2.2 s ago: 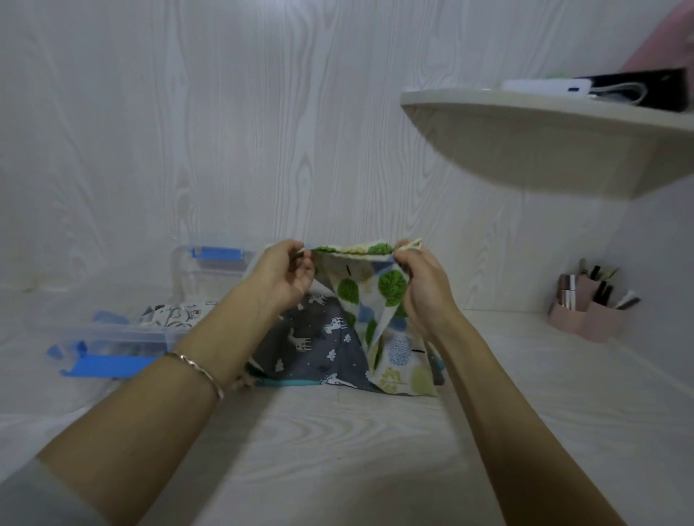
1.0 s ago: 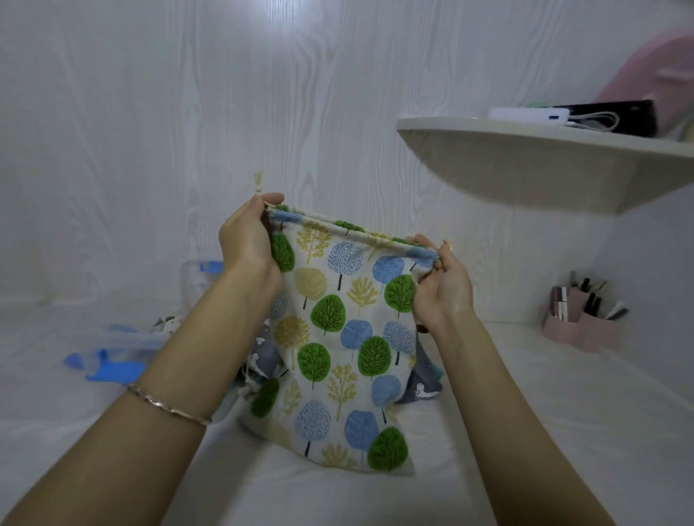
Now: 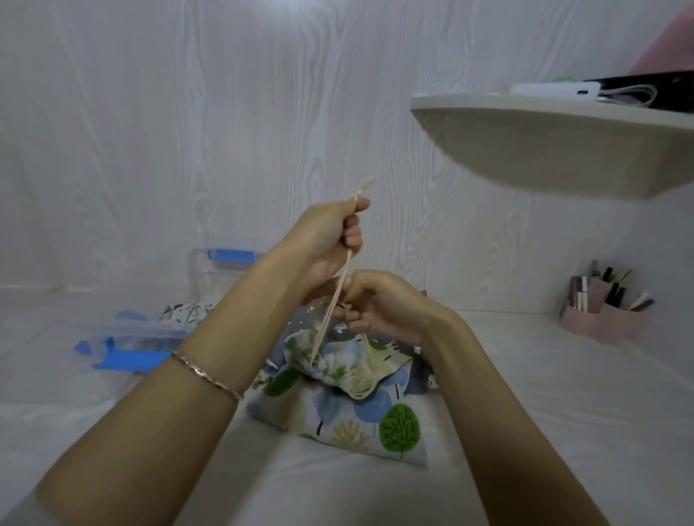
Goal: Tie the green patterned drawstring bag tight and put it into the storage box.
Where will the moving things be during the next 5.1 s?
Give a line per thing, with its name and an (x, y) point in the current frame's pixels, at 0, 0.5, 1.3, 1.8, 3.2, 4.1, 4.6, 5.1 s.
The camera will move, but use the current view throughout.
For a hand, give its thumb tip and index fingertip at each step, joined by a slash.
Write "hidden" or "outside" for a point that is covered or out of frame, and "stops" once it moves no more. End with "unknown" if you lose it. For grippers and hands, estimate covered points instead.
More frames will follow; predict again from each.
green tree-patterned drawstring bag: (342, 399) (345, 396) (347, 399) (346, 397) (344, 400) (346, 393) (351, 380) (351, 388)
left hand: (355, 208)/(369, 209) (367, 257)/(367, 269) (374, 297)/(374, 331) (374, 288)/(357, 317) (355, 262)/(356, 259) (345, 297)/(344, 305) (258, 274)/(267, 274) (387, 284)/(384, 297)
right hand: (337, 299)/(322, 306) (370, 264)/(367, 275) (374, 285)/(375, 299) (379, 309)/(358, 317) (338, 316)/(341, 340) (374, 281)/(359, 295) (403, 267)/(391, 278) (387, 277)/(383, 276)

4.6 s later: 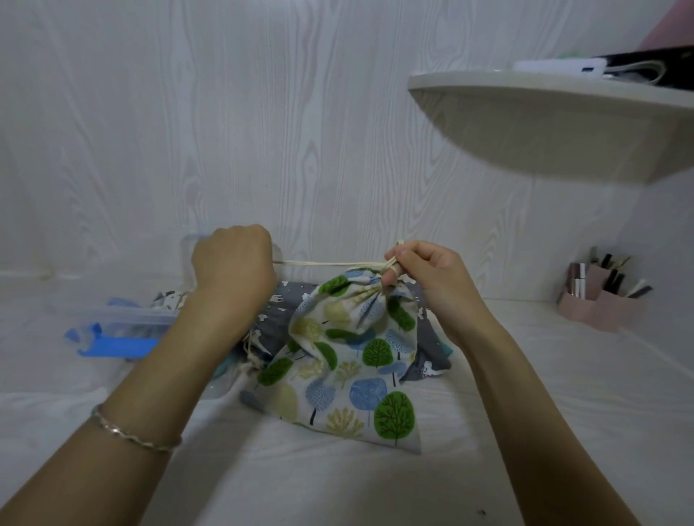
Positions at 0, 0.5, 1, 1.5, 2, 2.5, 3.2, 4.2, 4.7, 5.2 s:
green tree-patterned drawstring bag: (345, 367) (344, 374) (344, 376) (342, 377) (344, 376) (343, 372) (342, 387) stops
left hand: (250, 259)/(259, 260) (381, 269)/(379, 282) (372, 269)/(375, 288) (370, 275)/(364, 295) (369, 269)/(367, 288) (334, 257)/(345, 278) (357, 280)/(358, 300) (343, 281)/(356, 268) (346, 286)/(363, 265) (349, 305)/(353, 270)
right hand: (399, 251)/(386, 263) (382, 261)/(378, 260) (379, 273)/(368, 264) (375, 276)/(376, 263) (372, 275)/(374, 277) (404, 274)/(397, 287) (356, 308)/(359, 320) (337, 307)/(340, 309) (342, 310)/(333, 305) (349, 314)/(361, 296)

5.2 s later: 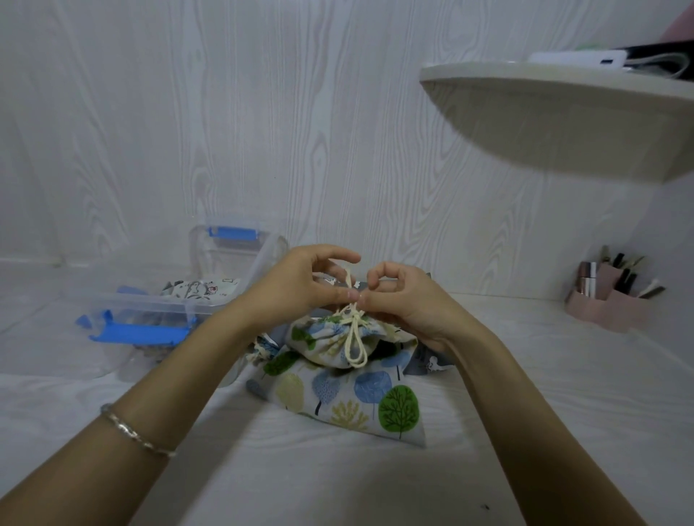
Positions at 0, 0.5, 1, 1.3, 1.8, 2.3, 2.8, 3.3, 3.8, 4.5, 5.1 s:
green tree-patterned drawstring bag: (345, 380) (345, 383) (345, 383) (345, 383) (344, 381) (344, 381) (345, 379) (345, 380) (353, 351) (354, 257) (247, 107)
left hand: (357, 298)/(361, 263) (359, 305)/(355, 312) (354, 301)/(359, 301) (358, 295)/(359, 299) (352, 296)/(358, 293) (354, 294)/(359, 284) (317, 282)/(332, 284) (352, 328)/(357, 300) (325, 289)/(321, 316) (321, 254)/(387, 322) (220, 97)/(288, 130)
right hand: (356, 307)/(369, 289) (360, 299)/(357, 289) (364, 297)/(354, 306) (358, 296)/(351, 301) (357, 298)/(366, 284) (357, 294)/(354, 294) (383, 300)/(377, 312) (390, 296)/(381, 306) (359, 270)/(354, 270) (359, 141)/(351, 159) (247, 39)/(249, 44)

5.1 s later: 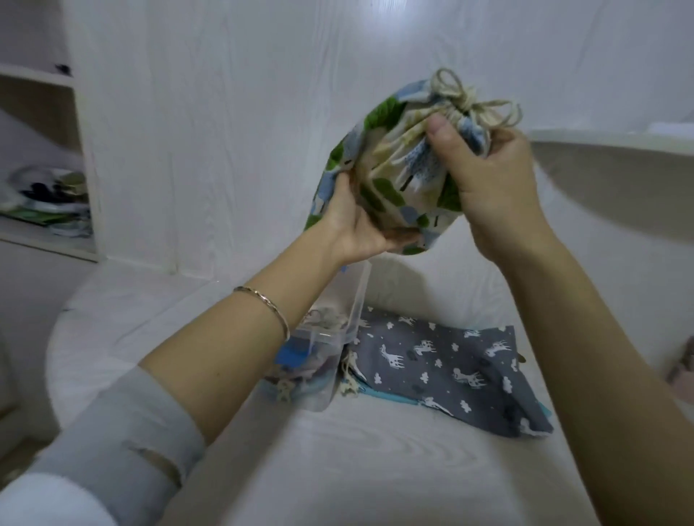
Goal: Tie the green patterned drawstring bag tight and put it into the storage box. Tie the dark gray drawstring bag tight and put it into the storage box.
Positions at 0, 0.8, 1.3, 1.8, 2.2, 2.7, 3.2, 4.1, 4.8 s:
green tree-patterned drawstring bag: (393, 168) (305, 246) (296, 301) (313, 305) (314, 307) (314, 311) (322, 315) (355, 318) (355, 318)
dark gray unicorn drawstring bag: (445, 369) (445, 369) (445, 369) (445, 369) (445, 369) (445, 369) (445, 369) (445, 369) (460, 361)
right hand: (428, 124)/(424, 126) (310, 279)/(306, 280) (296, 279)/(299, 313) (327, 308)/(337, 311) (333, 291)/(336, 290) (340, 306)/(340, 298) (301, 325)/(291, 308) (416, 296)/(404, 290) (429, 388)/(418, 386)

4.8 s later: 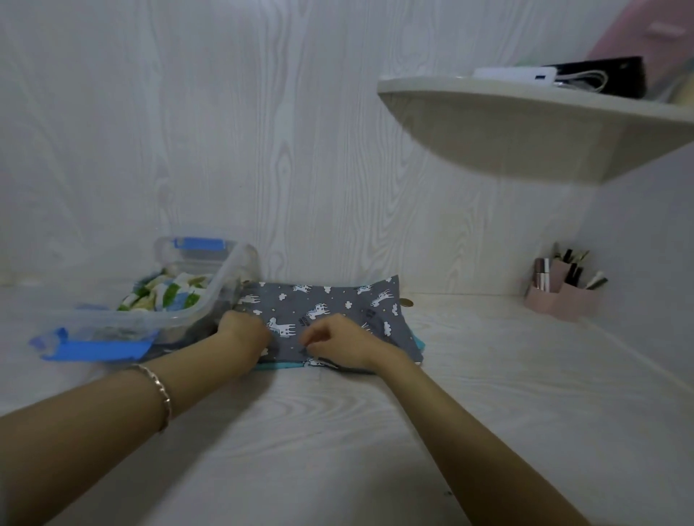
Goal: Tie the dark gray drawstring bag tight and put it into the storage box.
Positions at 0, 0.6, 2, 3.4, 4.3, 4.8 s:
dark gray unicorn drawstring bag: (325, 317) (328, 298) (296, 355) (286, 382) (283, 375) (284, 361)
left hand: (248, 343)/(264, 342) (349, 281)/(328, 235) (267, 202)/(266, 232) (329, 271)/(328, 269) (328, 250)/(319, 278) (248, 189)/(253, 206)
right hand: (311, 349)/(301, 349) (342, 268)/(335, 268) (416, 287)/(417, 271) (326, 265)/(315, 276) (326, 274)/(329, 265) (400, 236)/(392, 251)

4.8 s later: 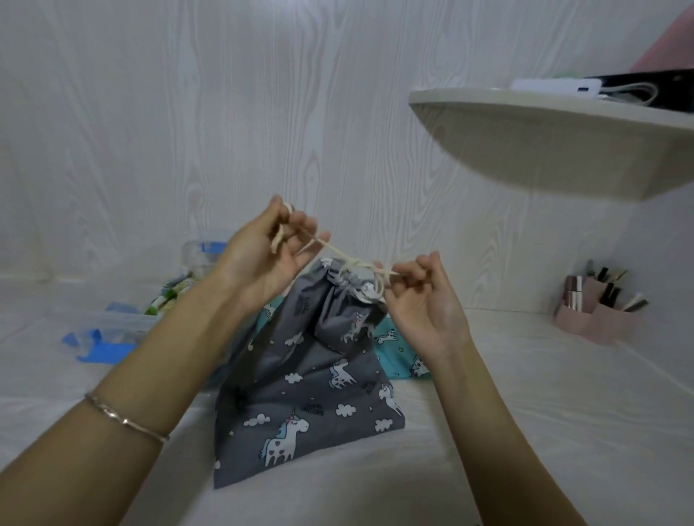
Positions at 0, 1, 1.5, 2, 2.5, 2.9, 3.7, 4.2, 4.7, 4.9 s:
dark gray unicorn drawstring bag: (309, 374) (309, 400) (310, 394) (310, 399) (312, 399) (313, 400) (311, 399) (313, 397) (312, 406) (315, 405)
left hand: (281, 199)/(286, 216) (364, 253)/(341, 267) (341, 266)/(317, 255) (371, 282)/(357, 300) (369, 294)/(359, 312) (360, 303)/(345, 319) (357, 289)/(353, 307) (335, 294)/(331, 303) (347, 312)/(344, 321) (348, 309)/(339, 316)
right hand: (431, 250)/(424, 266) (349, 285)/(354, 316) (362, 269)/(367, 301) (360, 273)/(354, 288) (364, 301)/(379, 283) (359, 304)/(345, 306) (356, 294)/(371, 297) (391, 298)/(390, 309) (337, 330)/(365, 352) (346, 337)/(359, 348)

